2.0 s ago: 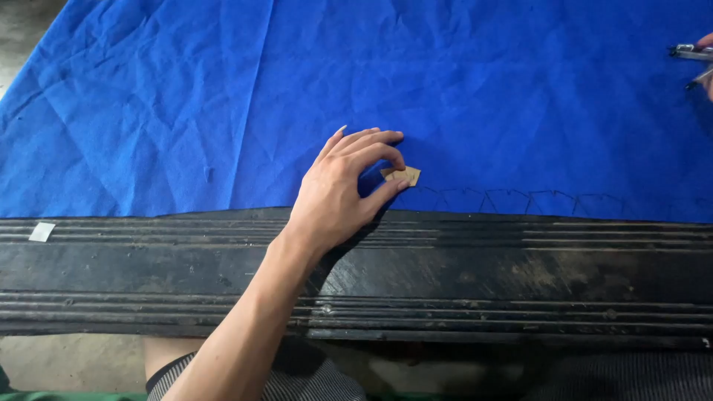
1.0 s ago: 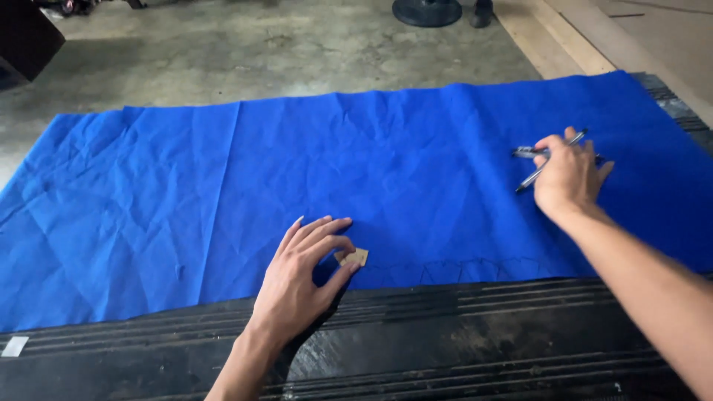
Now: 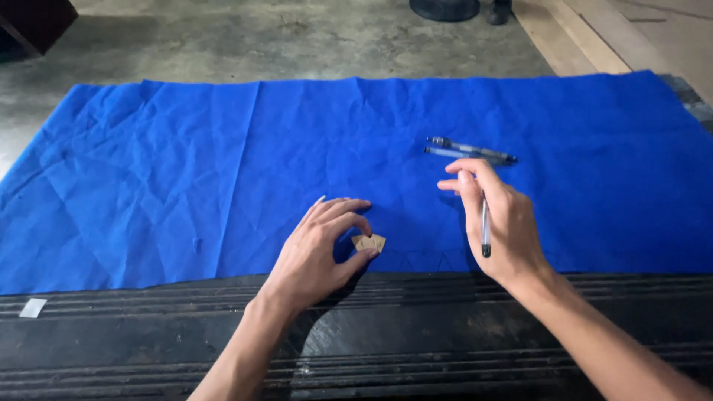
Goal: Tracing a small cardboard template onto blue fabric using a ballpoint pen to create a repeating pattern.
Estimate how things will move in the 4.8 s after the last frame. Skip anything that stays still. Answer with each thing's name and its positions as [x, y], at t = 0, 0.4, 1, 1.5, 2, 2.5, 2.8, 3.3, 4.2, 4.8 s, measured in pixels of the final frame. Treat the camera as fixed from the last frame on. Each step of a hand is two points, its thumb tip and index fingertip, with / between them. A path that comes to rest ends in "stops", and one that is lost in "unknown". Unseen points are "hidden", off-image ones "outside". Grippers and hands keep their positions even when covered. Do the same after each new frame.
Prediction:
small cardboard template: [369, 243] [369, 253] [365, 245] [357, 254] [348, 258] [354, 256] [351, 256] stops
clear ballpoint pen with black ends: [486, 217] [498, 166] [450, 229] [454, 230] [431, 240] [431, 239] [459, 223] [409, 268] stops
blue fabric sheet: [356, 167] [356, 167] [353, 163] [338, 167] [331, 168] stops
left hand: [375, 253]/[366, 235] [375, 260]/[367, 247] [369, 255]/[365, 240] [365, 260]/[357, 250] [349, 265]/[350, 252] [358, 266]/[354, 254] [355, 267]/[349, 255] [355, 268]/[350, 253] [342, 267]/[341, 250] [344, 268]/[340, 250]
right hand: [461, 176]/[446, 172] [470, 155]/[463, 146] [416, 228]/[412, 188] [415, 233]/[417, 188] [395, 238]/[394, 196] [397, 234]/[397, 201] [427, 191]/[419, 182] [363, 265]/[365, 244] [363, 270]/[365, 249] [357, 273]/[361, 249]

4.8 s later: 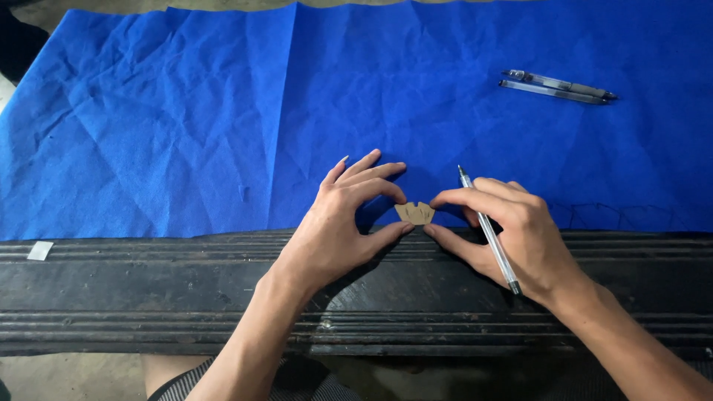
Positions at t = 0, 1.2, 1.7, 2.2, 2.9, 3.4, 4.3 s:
clear ballpoint pen with black ends: [488, 229] [484, 226] [496, 224] [486, 227] [487, 227] [504, 219] [485, 228]
left hand: [413, 227]/[407, 207] [403, 228]/[403, 210] [403, 226]/[404, 210] [404, 227]/[404, 208] [405, 228]/[405, 208] [403, 229]/[405, 209] [423, 206]/[417, 207]
right hand: [427, 233]/[432, 206] [426, 228]/[431, 205] [444, 222]/[438, 199] [428, 230]/[433, 204] [429, 229]/[433, 207] [444, 219]/[441, 192] [426, 227]/[432, 210]

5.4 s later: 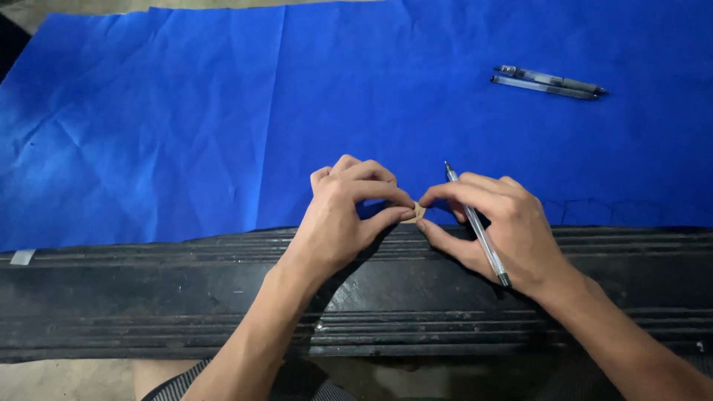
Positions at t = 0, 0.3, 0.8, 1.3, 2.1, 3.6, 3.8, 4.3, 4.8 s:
clear ballpoint pen with black ends: [477, 224] [533, 195] [516, 190] [508, 211] [506, 216] stops
right hand: [420, 223]/[422, 209] [496, 169]/[484, 165] [445, 181]/[449, 185] [440, 218]/[448, 221] [435, 220]/[450, 225] [437, 216]/[454, 226] [436, 218]/[453, 226] [435, 222]/[454, 231] [434, 222]/[456, 232]

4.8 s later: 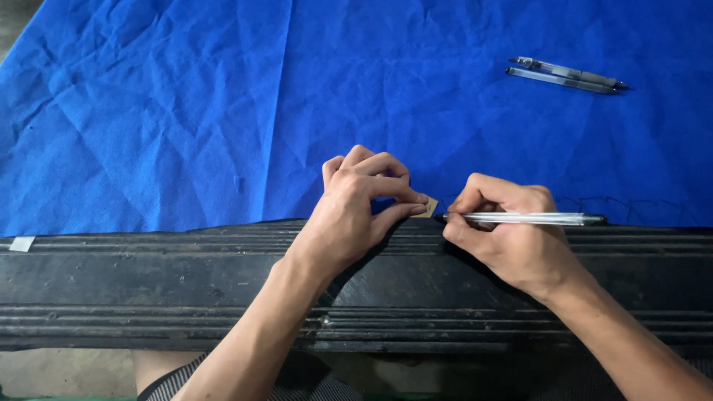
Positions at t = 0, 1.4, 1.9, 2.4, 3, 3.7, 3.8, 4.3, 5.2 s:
clear ballpoint pen with black ends: [520, 218] [522, 211] [523, 210] [522, 216] [509, 168] [506, 172] [504, 175] [512, 181] [510, 178]
right hand: [446, 217]/[468, 227] [447, 204]/[467, 216] [444, 209]/[466, 220] [447, 217]/[464, 225] [442, 193]/[447, 185] [442, 193]/[450, 189] [440, 194]/[446, 189] [444, 192]/[458, 195] [442, 189]/[452, 195]

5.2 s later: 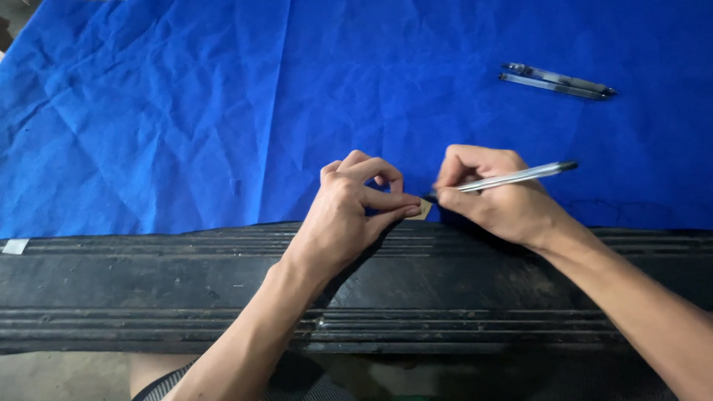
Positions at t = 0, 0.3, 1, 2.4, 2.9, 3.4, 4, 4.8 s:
clear ballpoint pen with black ends: [501, 180] [503, 183] [497, 182] [511, 181] [518, 160] [490, 199] [491, 200] [477, 147]
left hand: [419, 213]/[422, 208] [420, 212]/[422, 208] [420, 213]/[422, 208] [419, 211]/[422, 206] [420, 211]/[424, 207] [421, 210]/[414, 208] [417, 215]/[405, 213] [417, 212]/[405, 212]
right hand: [436, 192]/[445, 197] [437, 195]/[447, 200] [434, 193]/[438, 195] [439, 191]/[454, 202] [453, 160]/[454, 163] [423, 208]/[419, 202] [421, 210]/[419, 205] [424, 180]/[415, 177]

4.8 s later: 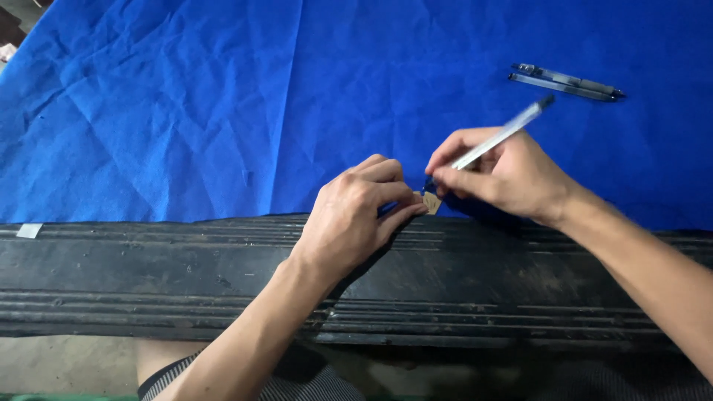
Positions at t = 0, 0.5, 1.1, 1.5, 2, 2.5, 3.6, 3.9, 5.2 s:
clear ballpoint pen with black ends: [490, 143] [476, 142] [469, 142] [476, 143] [468, 143] [480, 138] [477, 136] [484, 134] [489, 150]
right hand: [436, 174]/[427, 171] [423, 176]/[415, 175] [416, 179]/[409, 180] [418, 180]/[415, 182] [413, 180]/[412, 183] [420, 178]/[425, 181] [422, 175]/[422, 181] [427, 176]/[430, 179] [429, 183]/[427, 184]

